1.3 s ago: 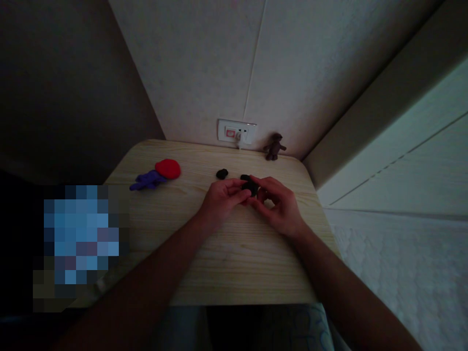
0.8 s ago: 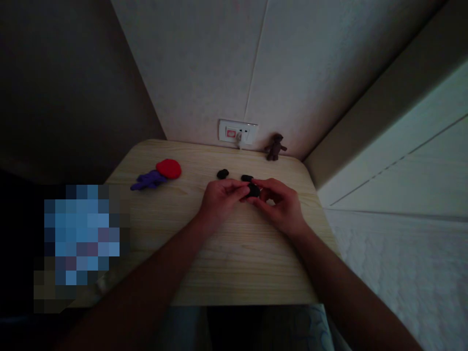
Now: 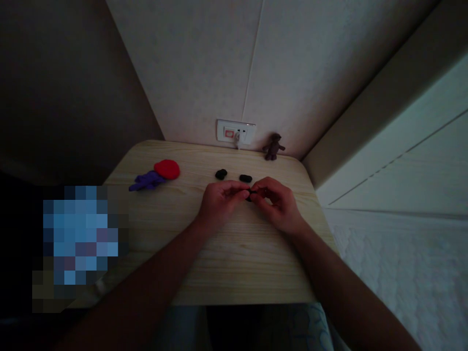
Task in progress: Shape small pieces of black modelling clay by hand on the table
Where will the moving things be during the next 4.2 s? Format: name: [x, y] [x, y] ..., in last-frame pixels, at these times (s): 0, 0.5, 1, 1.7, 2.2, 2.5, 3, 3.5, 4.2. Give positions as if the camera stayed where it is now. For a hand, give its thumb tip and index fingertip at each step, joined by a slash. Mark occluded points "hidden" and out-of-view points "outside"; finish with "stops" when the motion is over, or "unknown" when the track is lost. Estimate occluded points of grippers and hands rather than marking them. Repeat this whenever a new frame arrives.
right hand: [252, 196]/[253, 192] [254, 193]/[253, 190] [253, 191]/[253, 187] [251, 191]/[251, 185] [253, 188]/[257, 188] [255, 187]/[254, 183] [254, 189]/[253, 187] [254, 187]/[252, 180] [247, 202]/[249, 182]

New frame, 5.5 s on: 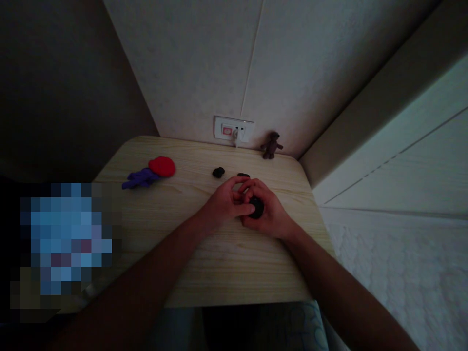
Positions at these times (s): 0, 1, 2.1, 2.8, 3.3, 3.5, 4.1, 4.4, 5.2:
flattened black clay piece: [256, 208] [257, 193] [257, 194] [250, 189] [247, 190] [247, 192] [246, 191] [247, 189] [248, 187]
left hand: [257, 210]/[251, 181] [257, 196]/[257, 193] [254, 194]/[253, 192] [252, 190]/[251, 184] [251, 187]/[250, 182] [250, 189]/[250, 184] [248, 189]/[248, 182] [248, 187]/[247, 181] [249, 186]/[247, 179]
right hand: [243, 216]/[246, 207] [245, 206]/[248, 189] [245, 204]/[249, 187] [252, 198]/[251, 184] [253, 197]/[247, 183] [251, 198]/[243, 187] [251, 197]/[242, 186] [251, 196]/[243, 184] [250, 192]/[247, 181]

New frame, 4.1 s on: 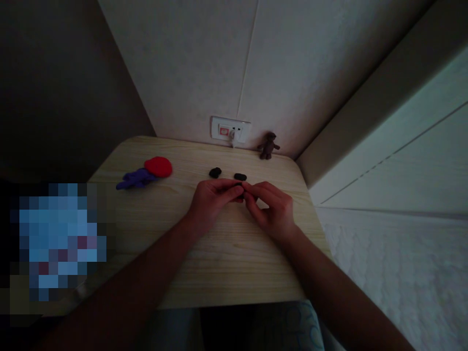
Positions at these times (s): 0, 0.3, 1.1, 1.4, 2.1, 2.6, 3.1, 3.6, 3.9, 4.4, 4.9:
right hand: [247, 197]/[238, 186] [247, 196]/[239, 184] [246, 193]/[243, 182] [246, 195]/[239, 182] [245, 195]/[239, 186] [246, 196]/[237, 182] [244, 191]/[241, 184] [245, 193]/[238, 183] [244, 194]/[241, 181] [244, 195]/[235, 180] [245, 192]/[243, 177]

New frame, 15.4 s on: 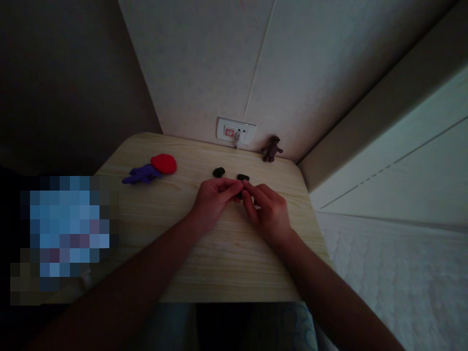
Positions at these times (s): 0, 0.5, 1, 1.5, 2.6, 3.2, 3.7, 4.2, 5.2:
right hand: [244, 195]/[238, 182] [244, 194]/[244, 185] [246, 195]/[243, 182] [246, 196]/[245, 180] [246, 193]/[245, 187] [250, 192]/[249, 179] [248, 193]/[248, 179] [247, 194]/[242, 191] [246, 194]/[244, 188]

